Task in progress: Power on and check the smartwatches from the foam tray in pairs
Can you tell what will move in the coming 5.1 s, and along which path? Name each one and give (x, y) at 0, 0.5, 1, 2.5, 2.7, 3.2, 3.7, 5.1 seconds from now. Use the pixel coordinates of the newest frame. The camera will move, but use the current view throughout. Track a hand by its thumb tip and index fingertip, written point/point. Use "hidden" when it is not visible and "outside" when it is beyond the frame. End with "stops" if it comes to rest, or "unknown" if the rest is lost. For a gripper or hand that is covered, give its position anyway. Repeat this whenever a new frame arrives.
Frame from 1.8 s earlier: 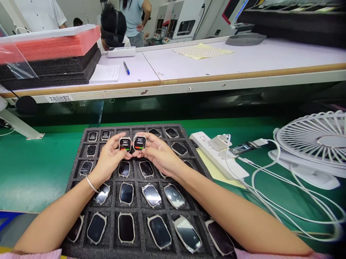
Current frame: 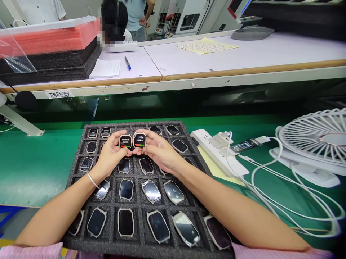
silver smartwatch: (125, 142) (126, 142) (125, 143) outside hidden hidden (114, 75) (124, 131)
silver smartwatch: (139, 140) (140, 141) (140, 141) outside hidden hidden (149, 63) (138, 129)
left hand: (130, 150)/(126, 132) (131, 149)/(127, 133) (129, 147)/(126, 134) (107, 7)/outside unknown

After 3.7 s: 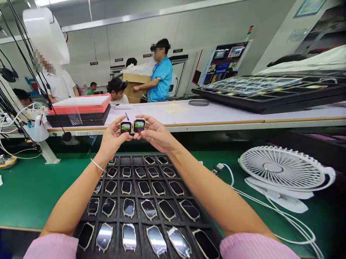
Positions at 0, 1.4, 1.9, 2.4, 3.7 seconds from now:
silver smartwatch: (125, 128) (128, 158) stops
silver smartwatch: (139, 126) (138, 157) (137, 159) (138, 160) (140, 161)
left hand: (132, 134)/(126, 116) (129, 160)/(128, 150) (130, 164)/(129, 153) (126, 161)/(126, 153) (130, 161)/(129, 151)
right hand: (139, 134)/(136, 118) (139, 162)/(136, 152) (139, 164)/(135, 155) (138, 164)/(136, 155) (140, 158)/(138, 151)

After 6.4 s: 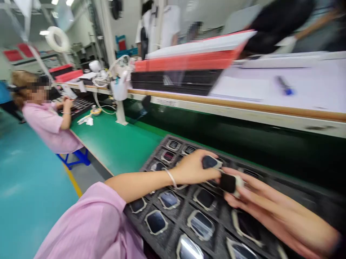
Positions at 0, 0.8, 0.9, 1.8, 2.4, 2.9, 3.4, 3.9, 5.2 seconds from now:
silver smartwatch: (230, 183) (265, 177) (262, 177) (261, 177) (267, 179) (268, 181) (264, 181) (271, 180) (277, 183)
left hand: (220, 176)/(217, 159) (221, 169)/(221, 155) (221, 169)/(221, 156) (219, 171)/(222, 159) (220, 171)/(224, 159) (219, 172)/(224, 160) (222, 171)/(224, 160) (219, 168)/(221, 156) (221, 169)/(225, 157)
right hand: (234, 186)/(223, 172) (254, 178)/(241, 160) (253, 179)/(241, 160) (250, 181)/(241, 163) (261, 184)/(245, 166) (260, 185)/(246, 167) (256, 185)/(242, 168) (259, 183)/(247, 166) (265, 185)/(252, 167)

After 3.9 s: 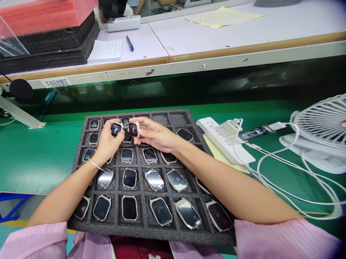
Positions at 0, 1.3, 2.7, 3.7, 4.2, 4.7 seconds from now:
silver smartwatch: (116, 129) (117, 130) (115, 126) (121, 130) (126, 131) (128, 133)
silver smartwatch: (134, 129) (135, 130) (175, 98) (141, 133) stops
left hand: (122, 131)/(119, 122) (123, 131)/(121, 121) (105, 114)/(115, 118) (112, 114)/(123, 119) (127, 137)/(126, 124) (129, 137)/(127, 126)
right hand: (136, 132)/(130, 122) (137, 132)/(131, 122) (196, 74)/(173, 89) (148, 112)/(137, 123) (141, 141)/(137, 127) (139, 138)/(137, 128)

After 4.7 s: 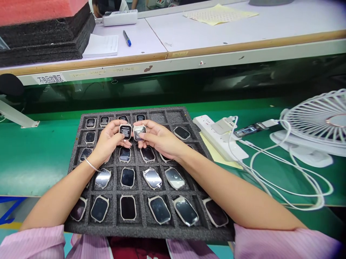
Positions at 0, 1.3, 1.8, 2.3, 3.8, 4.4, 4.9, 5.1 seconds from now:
silver smartwatch: (125, 132) (127, 135) (125, 134) (125, 131) (57, 178) (65, 156) (72, 116) (121, 107)
silver smartwatch: (139, 133) (141, 134) (139, 133) (140, 130) (241, 183) (216, 157) (208, 127) (149, 111)
black foam tray: (141, 166) (141, 166) (141, 166) (141, 166) (139, 164) (135, 149) stops
left hand: (126, 136)/(125, 125) (126, 134)/(127, 127) (127, 135)/(126, 126) (127, 134)/(126, 120) (67, 177)/(58, 169) (74, 156)/(68, 152) (87, 123)/(68, 97) (127, 116)/(119, 95)
right hand: (137, 136)/(135, 126) (136, 134)/(135, 127) (138, 139)/(134, 127) (140, 139)/(135, 124) (233, 180)/(237, 169) (206, 160)/(221, 153) (195, 147)/(197, 101) (142, 125)/(144, 101)

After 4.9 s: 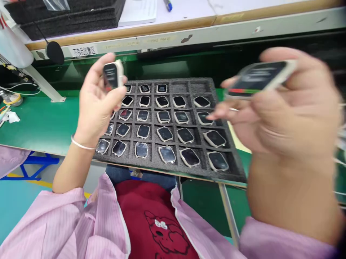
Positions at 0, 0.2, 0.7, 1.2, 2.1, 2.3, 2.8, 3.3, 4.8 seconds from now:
silver smartwatch: (112, 76) (155, 74) (146, 94) (148, 96) (153, 102) (154, 103) (157, 106) (154, 101) hidden
silver smartwatch: (261, 78) (191, 71) (176, 92) (185, 90) (174, 100) (176, 99) (177, 102) (173, 98) hidden
left hand: (126, 83)/(110, 57) (161, 83)/(155, 61) (158, 102)/(149, 82) (154, 103)/(148, 88) (159, 110)/(155, 93) (161, 108)/(156, 93) (159, 105)/(158, 96) (154, 104)/(156, 91) unknown
right hand: (241, 95)/(253, 55) (182, 84)/(185, 64) (183, 97)/(173, 83) (185, 99)/(185, 80) (173, 107)/(172, 90) (173, 106)/(173, 90) (173, 102)/(173, 93) (172, 101)/(171, 91) unknown

